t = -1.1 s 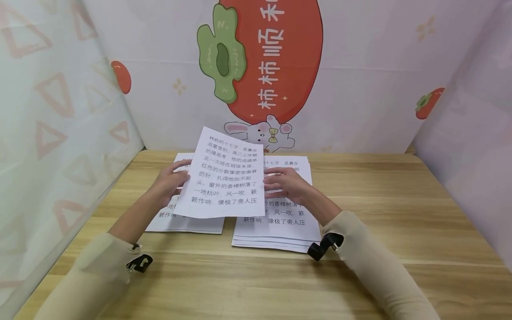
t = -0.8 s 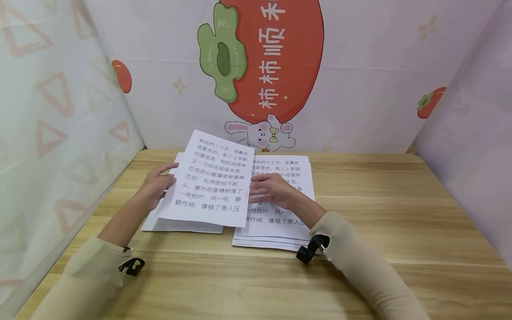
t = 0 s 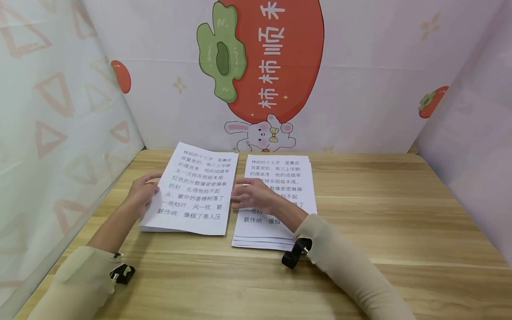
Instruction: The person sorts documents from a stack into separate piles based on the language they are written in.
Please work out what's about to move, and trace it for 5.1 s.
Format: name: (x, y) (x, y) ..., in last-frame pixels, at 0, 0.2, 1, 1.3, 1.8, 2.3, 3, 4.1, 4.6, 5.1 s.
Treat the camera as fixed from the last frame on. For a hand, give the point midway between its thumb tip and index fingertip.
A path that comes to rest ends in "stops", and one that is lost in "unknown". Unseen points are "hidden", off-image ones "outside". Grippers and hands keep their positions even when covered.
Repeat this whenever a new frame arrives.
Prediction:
left hand: (157, 182) (155, 184) (157, 182) (179, 179) (221, 186) (234, 188) (234, 186) (233, 183) (243, 185) (247, 192)
right hand: (233, 187) (231, 188) (236, 187) (249, 187) (286, 187) (318, 186) (322, 185) (320, 184) (314, 189) (315, 189)

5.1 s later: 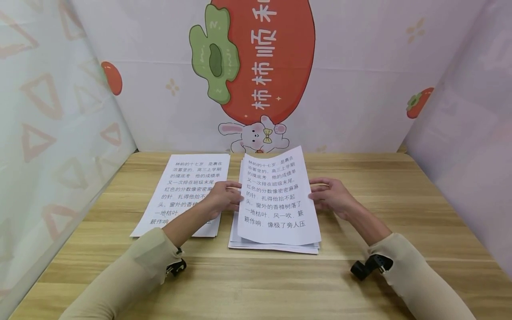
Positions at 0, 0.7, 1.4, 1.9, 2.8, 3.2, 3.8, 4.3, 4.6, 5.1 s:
white sheet with Chinese text: (276, 195) (270, 184) (249, 174) (234, 177) (204, 189) (194, 192) (189, 193) stops
left hand: (242, 194) (234, 180) (209, 172) (194, 176) (169, 179) (161, 182) (149, 183) (152, 181) (178, 183) (213, 189)
right hand: (309, 189) (306, 176) (287, 170) (272, 168) (239, 180) (230, 185) (227, 189) (226, 190) (233, 193) (274, 187)

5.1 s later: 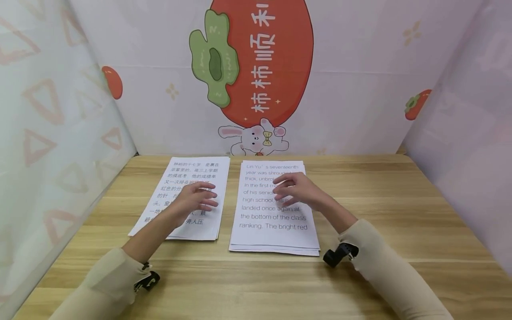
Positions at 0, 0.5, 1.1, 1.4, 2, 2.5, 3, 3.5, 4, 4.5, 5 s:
white sheet with English text: (274, 199) (274, 199) (274, 199) (274, 199) (274, 199) (274, 198) (274, 195) (277, 190) (278, 193) (291, 191) (304, 186)
left hand: (213, 191) (226, 194) (231, 190) (230, 190) (230, 187) (230, 186) (230, 187) (236, 188) (241, 192) (254, 187) (268, 181)
right hand: (274, 189) (306, 187) (315, 189) (315, 189) (315, 188) (315, 188) (308, 192) (312, 191) (313, 190) (325, 184) (338, 181)

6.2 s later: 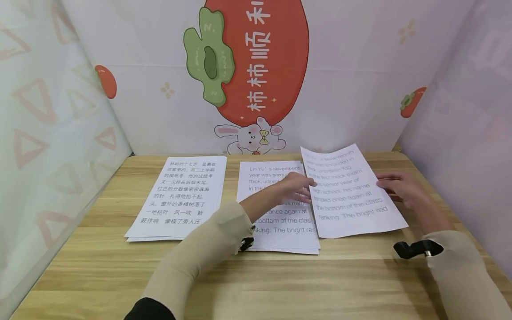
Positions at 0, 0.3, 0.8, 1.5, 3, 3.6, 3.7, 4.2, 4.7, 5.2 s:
left hand: (316, 186) (323, 189) (325, 190) (302, 180) (233, 184) stops
right hand: (379, 179) (388, 183) (390, 186) (369, 181) (314, 188) (313, 188) (313, 188) (314, 188) (308, 188) (309, 191)

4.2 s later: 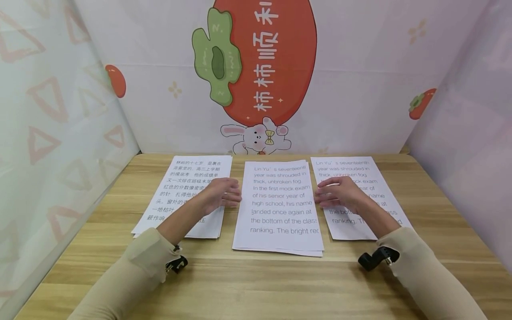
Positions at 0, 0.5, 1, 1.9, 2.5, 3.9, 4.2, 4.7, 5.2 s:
white sheet with English text: (278, 201) (278, 200) (279, 199) (283, 190) (291, 190) (333, 190) (341, 192) (353, 192) (364, 195)
left hand: (237, 184) (237, 183) (237, 183) (244, 186) (253, 188) (298, 185) (310, 187) (323, 184) (334, 193)
right hand: (319, 189) (313, 189) (314, 192) (320, 188) (327, 186) (365, 181) (373, 180) (382, 177) (391, 176)

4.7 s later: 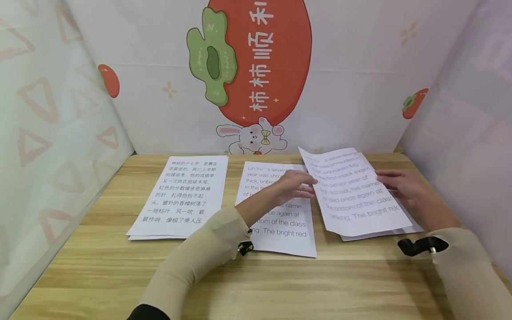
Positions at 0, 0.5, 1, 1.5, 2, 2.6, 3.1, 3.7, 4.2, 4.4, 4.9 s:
white sheet with English text: (348, 191) (359, 194) stops
left hand: (318, 183) (330, 192) (332, 194) (330, 192) (319, 191) (278, 185) (245, 182) (230, 185) stops
right hand: (376, 175) (385, 175) (394, 181) (398, 184) (382, 179) (341, 182) (325, 190) (318, 194) stops

